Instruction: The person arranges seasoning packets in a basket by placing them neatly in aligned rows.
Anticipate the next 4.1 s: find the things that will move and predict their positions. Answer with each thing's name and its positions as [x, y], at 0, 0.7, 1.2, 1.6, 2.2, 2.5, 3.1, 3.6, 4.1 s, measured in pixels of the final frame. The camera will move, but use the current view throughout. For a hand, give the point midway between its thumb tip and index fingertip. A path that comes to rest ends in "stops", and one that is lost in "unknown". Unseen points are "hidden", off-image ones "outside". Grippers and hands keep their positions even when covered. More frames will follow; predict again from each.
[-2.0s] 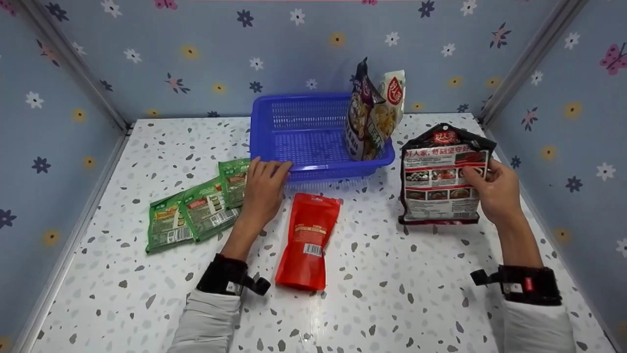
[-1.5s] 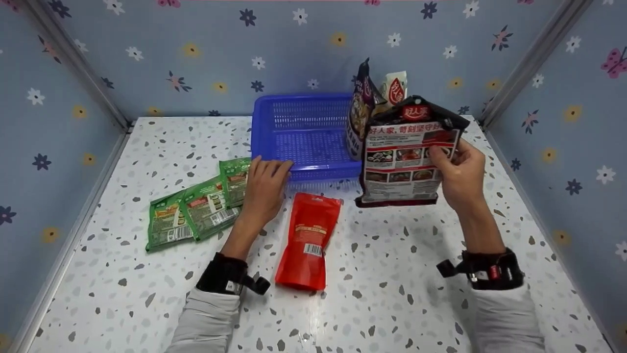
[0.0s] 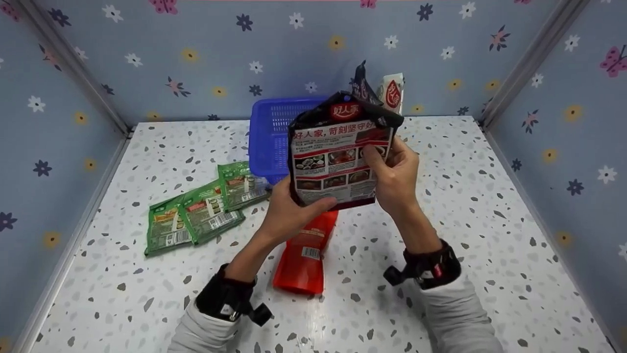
black and red fish seasoning packet: [339, 153] [333, 157] [310, 142] [309, 140] [332, 156] [334, 157] [338, 154] [374, 133] [397, 122]
left hand: [323, 178] [319, 179] [300, 164] [281, 155] [301, 164] [307, 168] [313, 167] [314, 177] [284, 167]
right hand: [358, 137] [352, 139] [353, 133] [327, 153] [326, 159] [340, 154] [347, 151] [380, 133] [405, 123]

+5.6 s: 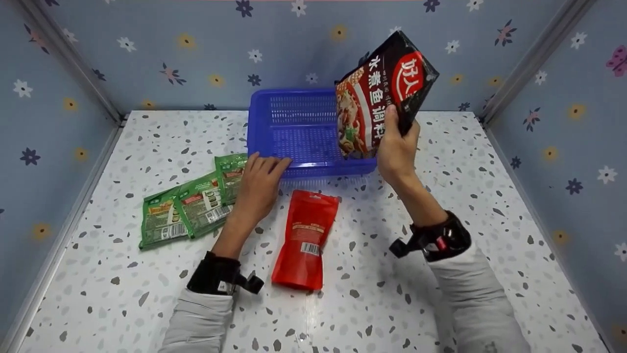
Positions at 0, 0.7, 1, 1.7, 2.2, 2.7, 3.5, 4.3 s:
black and red fish seasoning packet: [382, 98] [355, 95] [349, 100] [342, 110] stops
right hand: [379, 101] [354, 84] [347, 80] [338, 98] [337, 111] [334, 114] [332, 113] [337, 122]

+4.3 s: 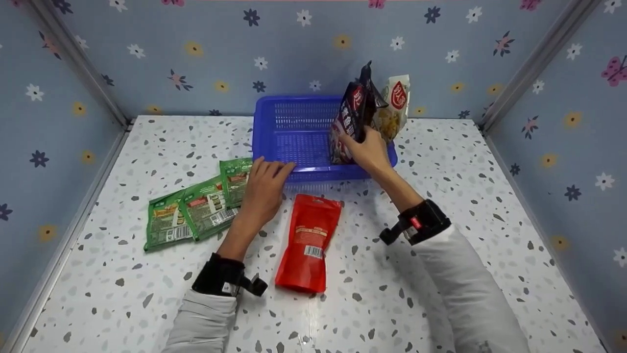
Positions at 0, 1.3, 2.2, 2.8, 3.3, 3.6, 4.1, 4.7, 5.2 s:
black and red fish seasoning packet: [347, 121] [370, 119] stops
red seasoning pouch: [309, 242] [309, 242] [309, 242] [309, 242] [310, 242] [311, 243] [315, 244] [320, 225] [332, 180]
left hand: [280, 167] [279, 166] [297, 171] [296, 219] [295, 229] [300, 231] [304, 251] [310, 232] [327, 192]
right hand: [340, 128] [340, 163] stops

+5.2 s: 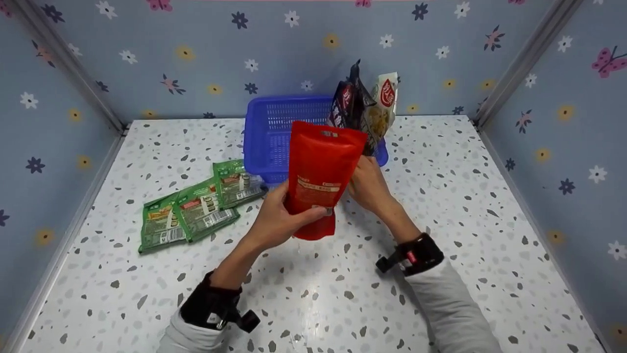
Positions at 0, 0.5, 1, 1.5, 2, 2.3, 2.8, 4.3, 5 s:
red seasoning pouch: [320, 179] [320, 162] [317, 161] [314, 158] [304, 142] [307, 152] [314, 158] [366, 126] [366, 126]
left hand: [315, 191] [317, 174] [315, 173] [310, 167] [285, 150] [283, 152] [291, 158] [281, 160] [277, 164]
right hand: [333, 164] [332, 162] [334, 150] [347, 139] [326, 143] [318, 151] [329, 148] [389, 121] [387, 121]

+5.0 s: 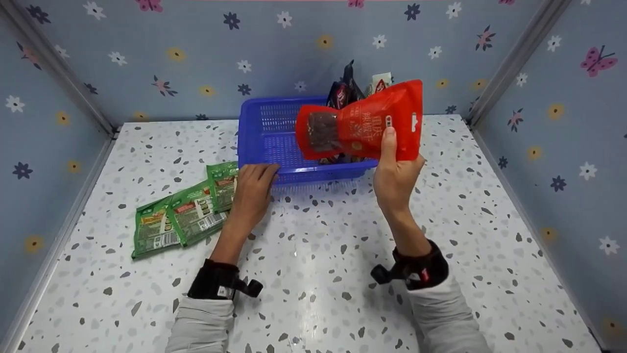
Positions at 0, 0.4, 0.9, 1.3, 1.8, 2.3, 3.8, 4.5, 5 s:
red seasoning pouch: [362, 126] [364, 107] [327, 93] [316, 97] [311, 108] stops
right hand: [382, 122] [380, 102] [333, 84] [311, 81] [304, 93] [300, 97] [296, 99] [307, 163] [308, 164]

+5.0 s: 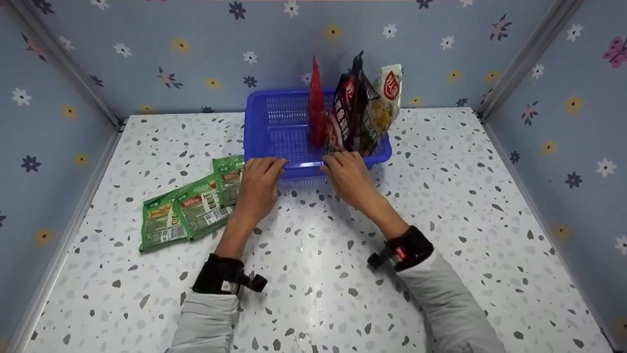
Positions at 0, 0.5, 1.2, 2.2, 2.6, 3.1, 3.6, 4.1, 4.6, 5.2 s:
green seasoning sachet: [229, 178] [229, 178] [240, 177] [235, 171] [224, 162] [206, 142] [259, 145] [316, 169] [327, 172] [337, 168]
left hand: [279, 160] [232, 141] [219, 165] [222, 170] [210, 158] [190, 141] [238, 136] [295, 156] [306, 162] [326, 175]
right hand: [315, 158] [314, 158] [315, 159] [315, 159] [315, 159] [315, 158] [315, 151] [320, 151] [326, 150] [337, 147]

